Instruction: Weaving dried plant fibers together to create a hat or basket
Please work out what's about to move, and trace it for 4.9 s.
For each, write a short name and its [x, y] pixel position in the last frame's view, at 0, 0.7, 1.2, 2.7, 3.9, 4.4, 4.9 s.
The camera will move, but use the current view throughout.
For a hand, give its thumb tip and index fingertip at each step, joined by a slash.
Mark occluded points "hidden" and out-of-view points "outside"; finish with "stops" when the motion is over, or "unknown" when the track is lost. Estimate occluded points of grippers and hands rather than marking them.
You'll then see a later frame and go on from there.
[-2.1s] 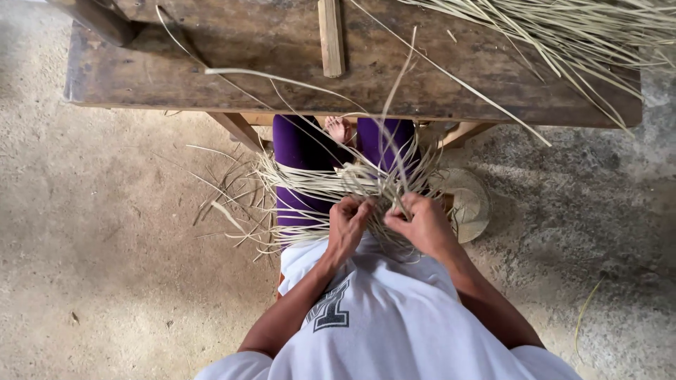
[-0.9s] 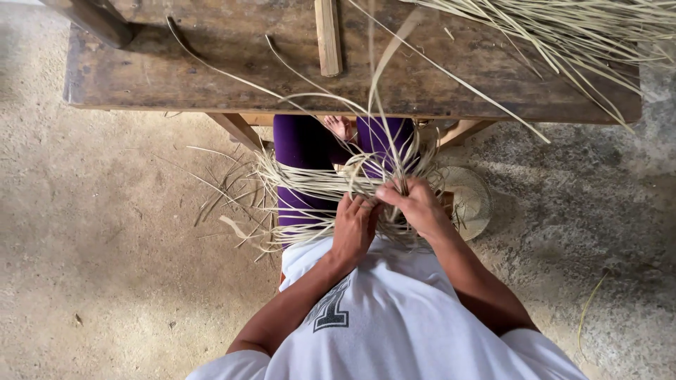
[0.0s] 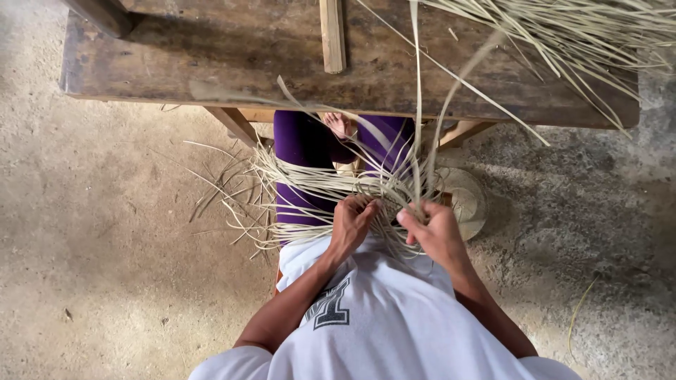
partly woven straw piece with loose fiber ends: [387, 201] [388, 198] [381, 192] [382, 193] [375, 193] [379, 182] [381, 180]
left hand: [380, 202]/[364, 223] [388, 208]/[381, 215] [383, 197]/[382, 205] [223, 73]/[221, 85] [381, 191]/[377, 193] [386, 191]/[378, 196] [384, 183]/[374, 191]
right hand: [399, 216]/[401, 223] [394, 206]/[401, 213] [376, 178]/[387, 186] [452, 278]/[459, 282] [377, 185]/[377, 183] [359, 218]/[360, 221] [351, 219]/[358, 213]

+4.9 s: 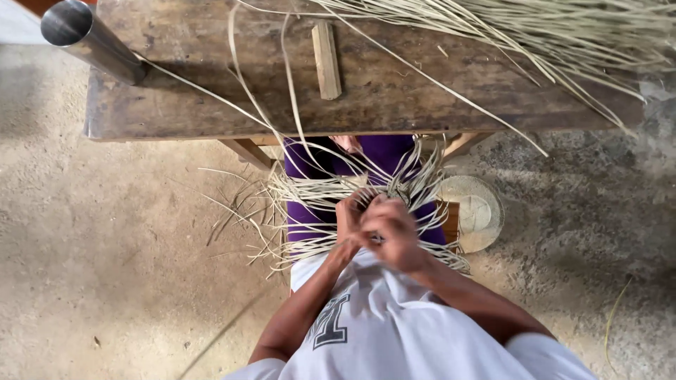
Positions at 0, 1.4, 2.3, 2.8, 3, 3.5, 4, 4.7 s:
partly woven straw piece with loose fiber ends: [380, 196] [381, 204] [381, 208] [380, 209] [378, 210] [371, 220] [367, 223] [371, 227]
left hand: [384, 198]/[375, 207] [366, 218]/[359, 222] [359, 211]/[353, 217] [362, 215]/[360, 212] [360, 215]/[360, 211] [362, 217]/[364, 214] [362, 218]/[365, 218] [357, 226]/[362, 220]
right hand: [352, 237]/[359, 230] [380, 236]/[389, 246] [376, 239]/[390, 248] [375, 240]/[391, 248] [384, 246]/[392, 237] [381, 221]/[366, 207] [453, 84]/[451, 34] [355, 224]/[361, 216]

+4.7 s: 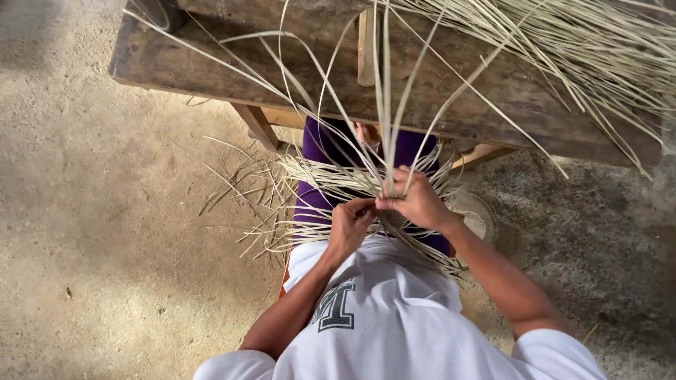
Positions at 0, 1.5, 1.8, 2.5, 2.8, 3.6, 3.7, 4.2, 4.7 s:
left hand: [377, 213]/[382, 208] [379, 210]/[382, 211] [380, 201]/[389, 207] [385, 201]/[389, 207] [396, 211]/[398, 208] [399, 200]/[400, 206] [398, 202]/[397, 211] [402, 210]/[396, 218] [411, 200]/[395, 225]
right hand: [377, 210]/[384, 204] [379, 204]/[393, 199] [400, 215]/[396, 216] [392, 204]/[394, 205] [392, 196]/[394, 197] [397, 208]/[397, 208] [403, 213]/[403, 215] [393, 182]/[399, 186] [402, 217]/[407, 219]

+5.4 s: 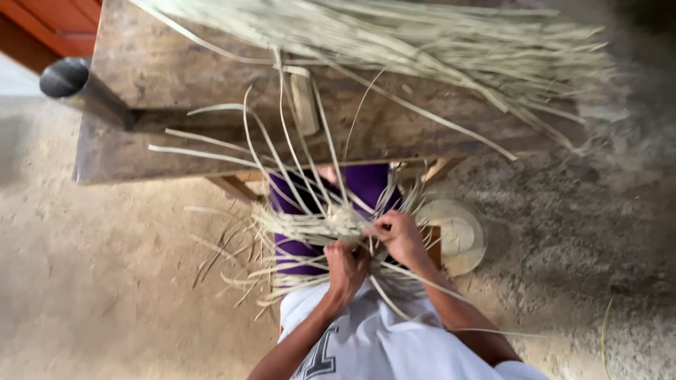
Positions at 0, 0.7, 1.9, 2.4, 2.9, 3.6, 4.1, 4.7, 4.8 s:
partly woven straw piece with loose fiber ends: [365, 243] [371, 248] [376, 240] [368, 243] [377, 247] [377, 245] [378, 254] [381, 248] [384, 249]
left hand: [367, 249]/[363, 257] [369, 237]/[370, 249] [367, 232]/[359, 257] [362, 228]/[353, 250] [370, 232]/[359, 255] [370, 235]/[361, 257] [365, 238]/[359, 250] [365, 233]/[362, 242] [372, 234]/[368, 237]
right hand: [372, 227]/[373, 228] [363, 293]/[375, 249] [494, 202]/[506, 190] [368, 231]/[370, 225] [373, 234]/[377, 231] [376, 229]/[375, 221] [406, 263]/[401, 258] [516, 309]/[505, 291] [479, 277]/[475, 244]

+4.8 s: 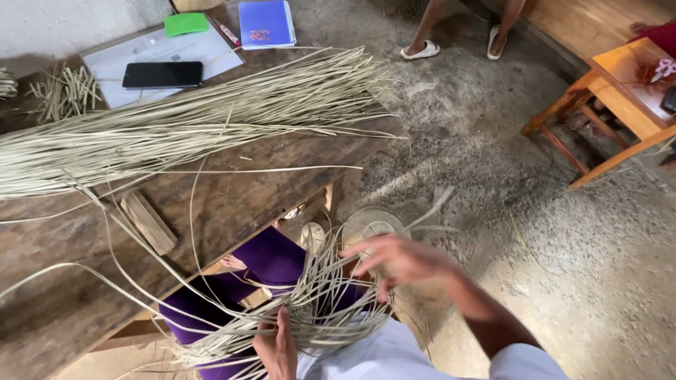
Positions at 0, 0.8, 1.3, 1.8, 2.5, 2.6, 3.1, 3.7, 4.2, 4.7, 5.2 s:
partly woven straw piece with loose fiber ends: [303, 315] [299, 321] [302, 320] [303, 315] [290, 308] [287, 308] [287, 321] [290, 321] [290, 321] [285, 316] [277, 332]
left hand: [283, 310]/[284, 312] [279, 310]/[268, 308] [152, 357]/[144, 361] unknown
right hand: [373, 301]/[352, 276] [321, 358]/[298, 287] [327, 301]/[306, 288] [323, 306]/[303, 291] [320, 310]/[315, 316] [317, 312]/[314, 319] [291, 320]/[288, 313] [303, 301]/[296, 309] [299, 307]/[296, 310] [300, 348]/[311, 337] [289, 356]/[304, 352]

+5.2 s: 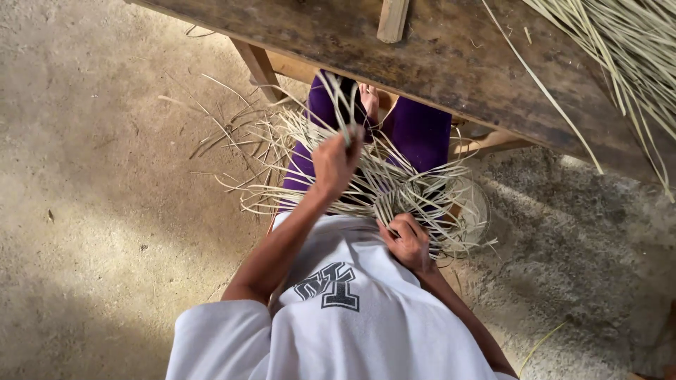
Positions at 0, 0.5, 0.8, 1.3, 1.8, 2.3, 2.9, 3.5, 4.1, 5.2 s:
partly woven straw piece with loose fiber ends: [391, 198] [399, 196] [424, 190] [425, 208] [456, 206] [439, 213] [436, 206] [412, 201] [407, 199] [404, 206]
left hand: [363, 140]/[361, 140] [304, 88]/[275, 83] [407, 187]/[400, 191] [415, 179]/[421, 184] [406, 151]/[426, 144] [390, 211]/[385, 210] [407, 220]/[406, 220] [392, 208]/[395, 207] [385, 208]/[389, 206] [393, 222]/[387, 224]
right hand: [378, 222]/[389, 233] [385, 222]/[395, 220] [396, 233]/[406, 209] [455, 200]/[444, 169] [525, 242]/[538, 199] [446, 240]/[478, 215] [453, 201]/[449, 169] [433, 207]/[408, 190] [428, 203]/[403, 188] [417, 214]/[399, 195]

